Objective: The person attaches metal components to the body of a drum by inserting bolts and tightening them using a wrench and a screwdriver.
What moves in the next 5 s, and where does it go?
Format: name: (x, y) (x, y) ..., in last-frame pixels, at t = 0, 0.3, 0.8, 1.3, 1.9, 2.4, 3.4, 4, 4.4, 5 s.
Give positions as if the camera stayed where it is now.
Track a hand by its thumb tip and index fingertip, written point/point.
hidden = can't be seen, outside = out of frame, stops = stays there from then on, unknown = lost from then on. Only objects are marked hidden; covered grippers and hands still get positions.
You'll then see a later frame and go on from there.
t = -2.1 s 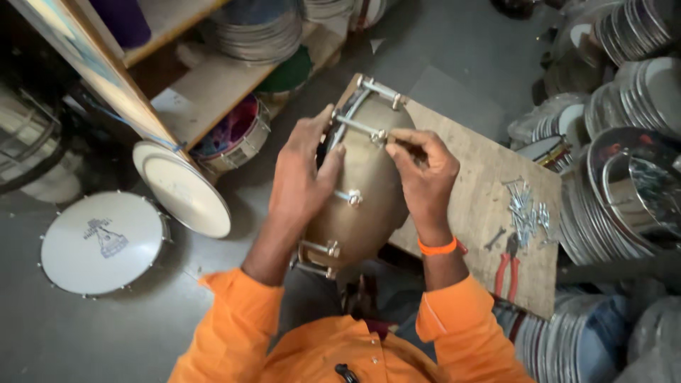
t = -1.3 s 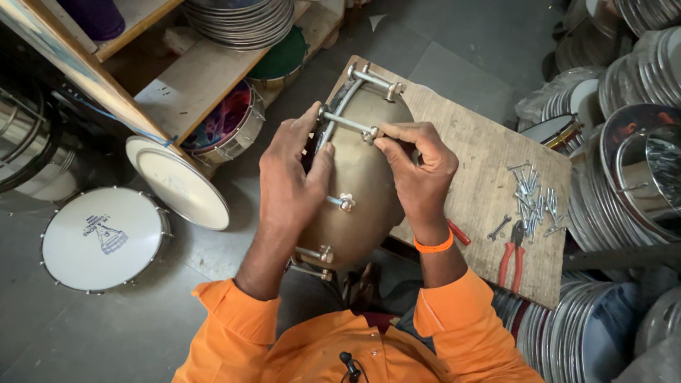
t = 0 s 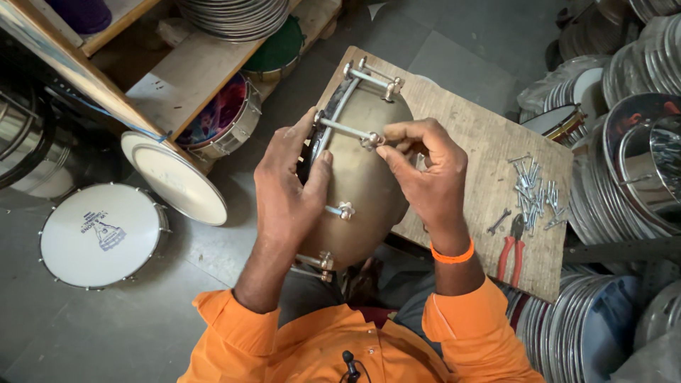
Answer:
brass bowl-shaped drum: (353, 176) (353, 174) (354, 174) (351, 174) (354, 174) (347, 188) (350, 169) (358, 170) (358, 176) (348, 172)
small metal nut: (381, 139) (378, 139) (381, 140) (378, 143) (380, 145) (367, 157) (365, 162) (365, 151) (374, 156) (359, 154)
left hand: (324, 157)/(311, 108) (326, 158)/(313, 108) (328, 158)/(315, 115) (325, 161)/(312, 115) (324, 163)/(309, 113) (313, 176)/(299, 129) (315, 170)/(304, 132) (313, 163)/(298, 128) (326, 155)/(318, 135) (308, 151)/(299, 136)
right hand: (380, 149)/(390, 132) (380, 147)/(386, 133) (382, 146)/(390, 133) (377, 148)/(385, 131) (379, 153)/(385, 130) (367, 166)/(373, 146) (361, 167)/(373, 153) (364, 156)/(375, 144) (372, 158)/(383, 152) (358, 160)/(369, 146)

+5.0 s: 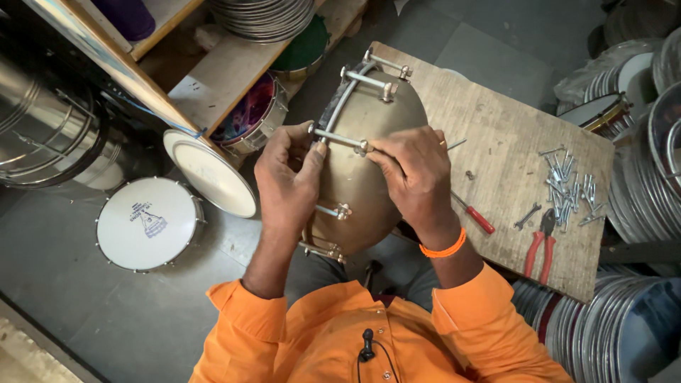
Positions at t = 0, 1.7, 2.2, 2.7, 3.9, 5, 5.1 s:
brass bowl-shaped drum: (360, 165) (387, 181) (390, 161) (346, 146) (393, 142) (397, 113) (399, 113)
red-handled screwdriver: (472, 213) (472, 213) (472, 213) (472, 213) hidden (521, 203) (521, 206)
left hand: (322, 146)/(313, 132) (353, 134)/(342, 125) (343, 114)/(335, 118) (399, 109)/(387, 97) (471, 143)/(464, 122) (356, 90)/(340, 47) (357, 90)/(343, 46)
right hand: (368, 153)/(377, 139) (475, 175)/(461, 176) (388, 235)/(383, 227) (412, 243)/(406, 237) (503, 254)/(501, 247) (510, 240)/(522, 223) (509, 237)/(522, 219)

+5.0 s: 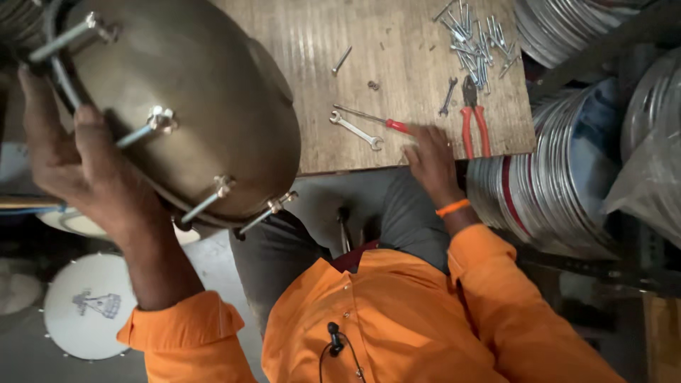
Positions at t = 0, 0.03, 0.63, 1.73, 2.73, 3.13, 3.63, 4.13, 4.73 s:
brass bowl-shaped drum: (181, 106) (183, 105) (214, 123) (200, 120) (220, 117) (218, 116) (225, 126) (220, 131) (213, 110)
red-handled screwdriver: (383, 121) (384, 124) (377, 127) (374, 136) stops
small metal nut: (372, 85) (372, 85) (372, 85) (372, 85) (372, 85) hidden hidden hidden (354, 94)
left hand: (96, 115)/(33, 73) (96, 114)/(34, 70) (141, 114)/(90, 69) (176, 151)/(108, 107) (173, 142)/(130, 102) (170, 138)/(131, 95) (172, 131)/(130, 82) (164, 136)/(125, 91) (144, 140)/(97, 102)
right hand: (406, 151)/(408, 130) (405, 147)/(407, 126) (394, 142)/(395, 125) (247, 186)/(219, 108) (236, 181)/(233, 134) (210, 101)/(197, 26) (159, 42)/(185, 43) (136, 52)/(160, 47) (356, 85)/(355, 81)

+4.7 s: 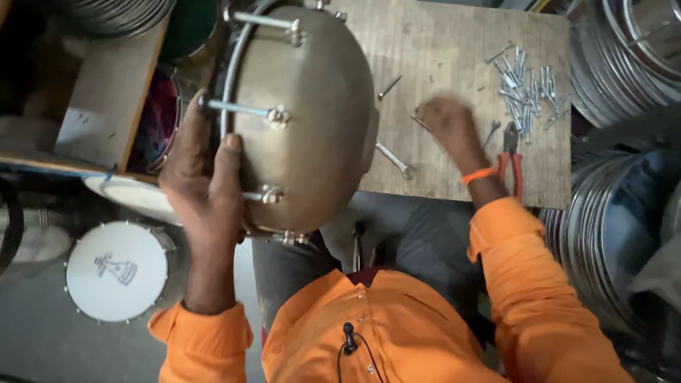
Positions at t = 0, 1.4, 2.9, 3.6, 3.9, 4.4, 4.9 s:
brass bowl-shaped drum: (296, 119) (287, 129) (280, 139) (278, 140) (274, 141) stops
small metal nut: (418, 111) (365, 113) (302, 115) (292, 119) stops
left hand: (229, 140)/(196, 99) (241, 140)/(205, 99) (249, 150)/(253, 103) (236, 136)/(205, 117) (234, 139)/(204, 115) (232, 137)/(202, 114) (230, 135)/(200, 113)
right hand: (426, 105)/(425, 100) (367, 120)/(373, 103) (295, 127)/(297, 108) (290, 128)/(291, 115) (284, 127)/(290, 114) (295, 125)/(293, 110) (301, 128)/(289, 107)

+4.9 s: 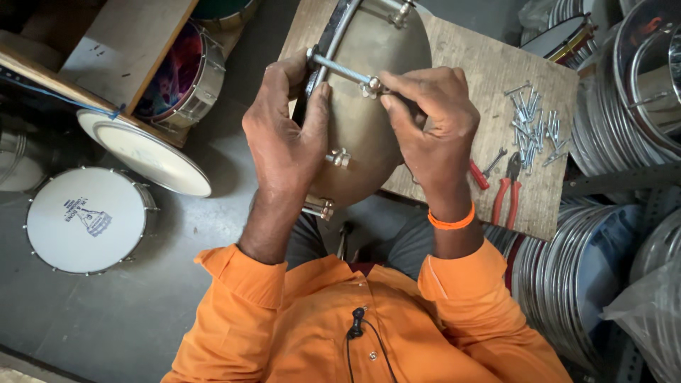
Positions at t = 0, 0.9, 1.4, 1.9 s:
left hand: (323, 86)/(307, 56) (336, 95)/(349, 51) (324, 92)/(305, 43) (326, 92)/(308, 46)
right hand: (388, 99)/(392, 74) (391, 99)/(403, 85) (385, 98)/(398, 86) (383, 95)/(395, 83)

